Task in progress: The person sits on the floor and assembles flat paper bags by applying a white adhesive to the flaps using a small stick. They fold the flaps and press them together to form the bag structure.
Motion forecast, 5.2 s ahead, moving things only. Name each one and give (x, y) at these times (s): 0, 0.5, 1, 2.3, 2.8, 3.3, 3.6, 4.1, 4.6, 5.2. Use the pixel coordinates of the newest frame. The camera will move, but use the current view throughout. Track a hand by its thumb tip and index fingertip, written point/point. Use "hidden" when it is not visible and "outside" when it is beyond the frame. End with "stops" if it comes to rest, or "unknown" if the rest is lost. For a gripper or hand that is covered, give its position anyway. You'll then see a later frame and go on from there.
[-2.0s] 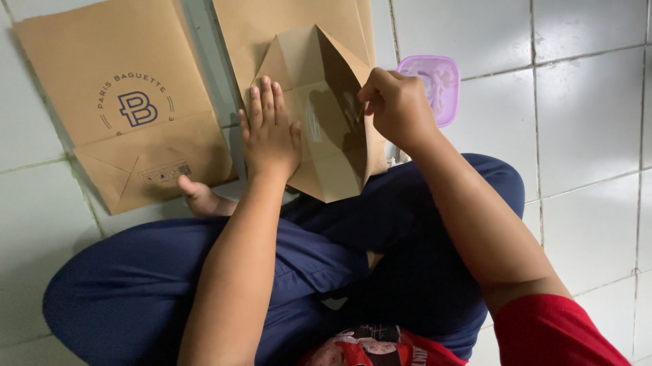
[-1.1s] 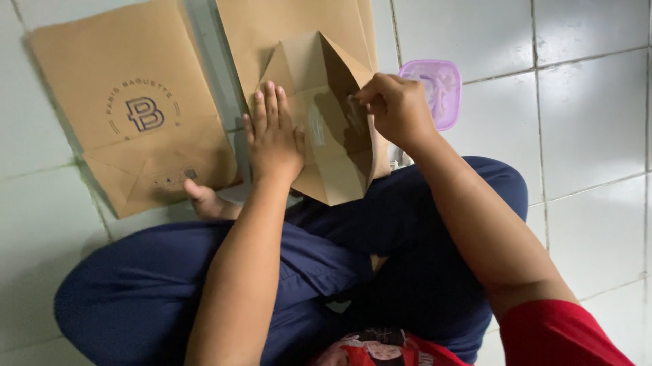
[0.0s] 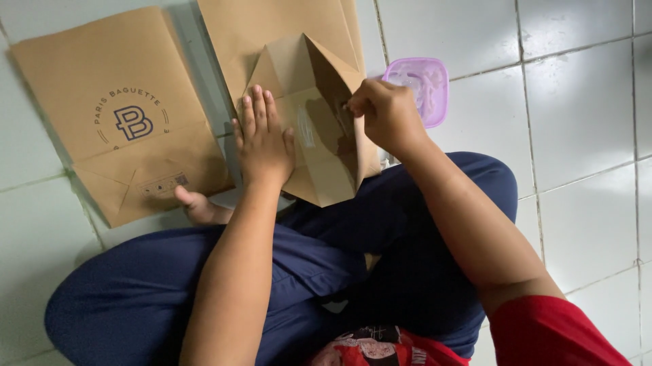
brown paper bag with open folded base: (293, 87) (295, 87) (294, 87) (290, 82) (284, 93) (285, 101) (286, 94) (287, 90) (293, 87) (303, 86)
small glue stick applicator with blue tip: (347, 108) (345, 101) (383, 98) (418, 120) (418, 120) (418, 120) (418, 120) (410, 119) (421, 84) (342, 73)
left hand: (289, 131)/(266, 95) (289, 130)/(267, 95) (290, 129)/(267, 93) (281, 128)/(264, 91) (280, 134)/(262, 96) (276, 138)/(261, 99) (276, 137)/(259, 97) (275, 129)/(260, 92) (271, 119)/(250, 83) (240, 110)/(242, 107)
right hand: (360, 97)/(353, 108) (360, 92)/(354, 104) (413, 87)/(416, 88) (328, 113)/(331, 63) (305, 135)/(305, 83) (308, 161)/(319, 112) (360, 138)/(353, 138) (406, 138)/(423, 134) (438, 81)/(450, 88) (369, 57)/(382, 61)

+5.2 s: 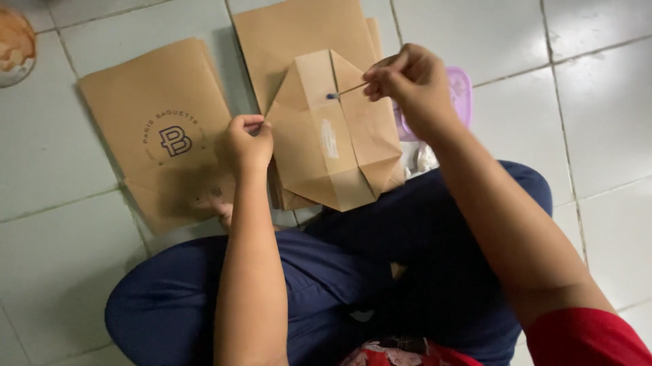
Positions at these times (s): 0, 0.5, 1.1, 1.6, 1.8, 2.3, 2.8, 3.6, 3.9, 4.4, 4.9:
small glue stick applicator with blue tip: (350, 90) (281, 101) (291, 88) (279, 105) (290, 86) (291, 88) (295, 79) (278, 109) (280, 103) (275, 109) (292, 77)
right hand: (378, 73)/(390, 77) (301, 112)/(307, 119) (311, 104)/(315, 109) (302, 106)/(307, 116) (314, 89)/(321, 96) (310, 94)/(315, 102) (318, 82)/(321, 91) (297, 111)/(311, 120) (292, 111)/(308, 121) (289, 115)/(309, 125) (309, 83)/(324, 100)

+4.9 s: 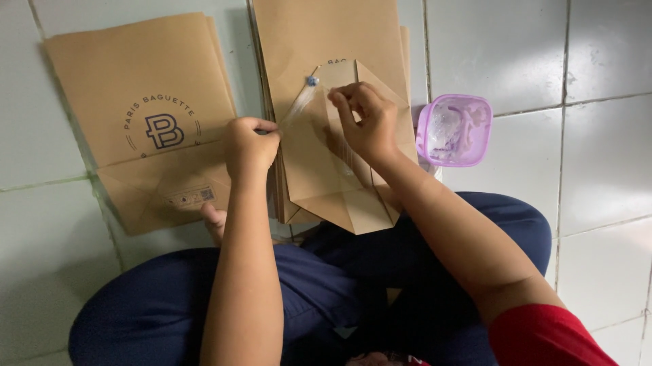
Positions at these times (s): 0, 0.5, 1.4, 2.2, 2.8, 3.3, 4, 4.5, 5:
small glue stick applicator with blue tip: (324, 87) (313, 109) (325, 88) (318, 96) (330, 85) (330, 91) (466, 58) (478, 116) (460, 122)
left hand: (270, 135)/(273, 128) (272, 136)/(273, 128) (270, 138)/(274, 130) (270, 139)/(276, 130) (269, 138)/(274, 128) (271, 138)/(276, 130) (288, 125)/(276, 123) (305, 126)/(292, 89) (297, 119)/(292, 92)
right hand: (335, 92)/(348, 112) (329, 98)/(337, 111) (339, 92)/(357, 118) (329, 102)/(346, 125) (349, 89)/(346, 102) (344, 92)/(351, 114) (504, 40)/(505, 65) (479, 112)/(510, 113) (458, 121)/(486, 122)

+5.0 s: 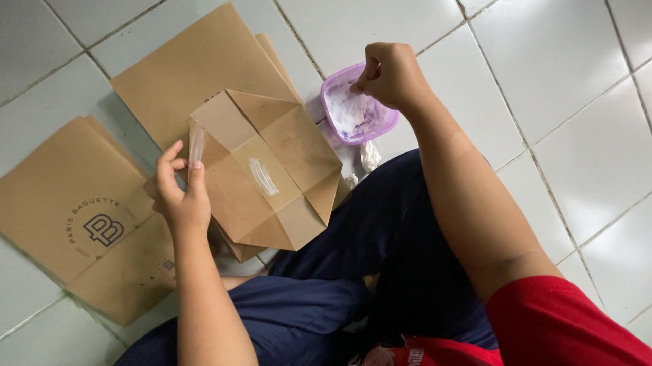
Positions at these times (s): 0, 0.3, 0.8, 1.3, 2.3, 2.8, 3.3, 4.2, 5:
brown paper bag with open folded base: (233, 135) (233, 136) (238, 139) (237, 137) (232, 142) (228, 143) (225, 143) stops
small glue stick applicator with blue tip: (354, 91) (358, 99) (340, 108) (340, 94) (190, 130) (199, 118) (204, 116) (202, 123) (201, 116)
left hand: (194, 166)/(178, 145) (193, 166)/(183, 144) (190, 164)/(183, 152) (220, 165)/(184, 146) (224, 161)/(201, 148) (220, 160)/(194, 148) (216, 161)/(194, 151) stops
right hand: (354, 91)/(375, 82) (351, 95)/(373, 84) (340, 80)/(361, 77) (358, 57)/(378, 62) (202, 129)/(225, 131) (210, 121)/(231, 127) (212, 116)/(235, 123) (203, 124)/(222, 106) (209, 122)/(228, 123)

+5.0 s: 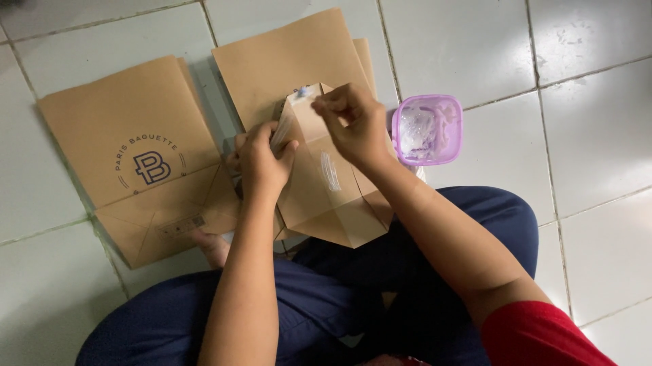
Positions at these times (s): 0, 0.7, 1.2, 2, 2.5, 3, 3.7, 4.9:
small glue stick applicator with blue tip: (313, 97) (327, 90) (322, 97) (307, 102) (306, 107) (307, 99) (468, 111) (449, 111)
left hand: (298, 146)/(282, 130) (297, 147)/(281, 130) (297, 146)/(281, 130) (297, 147)/(281, 131) (297, 146)/(281, 131) (296, 143)/(280, 128) (285, 140)/(262, 120) (294, 139)/(269, 123)
right hand: (317, 105)/(333, 111) (336, 92)/(348, 101) (326, 98)/(340, 106) (315, 104)/(332, 112) (315, 105)/(331, 115) (318, 102)/(333, 109) (482, 109)/(494, 110) (470, 82)/(488, 93)

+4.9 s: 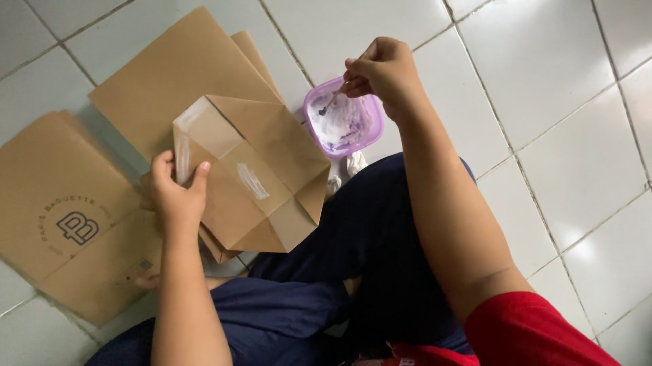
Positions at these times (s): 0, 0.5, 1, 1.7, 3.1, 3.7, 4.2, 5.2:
small glue stick applicator with blue tip: (334, 98) (209, 86) (212, 90) (209, 92) (202, 90) (212, 95) (227, 95) (256, 94)
right hand: (346, 61)/(363, 69) (218, 69)/(234, 75) (219, 77)/(230, 80) (217, 87)/(224, 86) (210, 87)/(212, 85) (222, 89)/(220, 89) (234, 85)/(235, 88) (256, 81)/(264, 79)

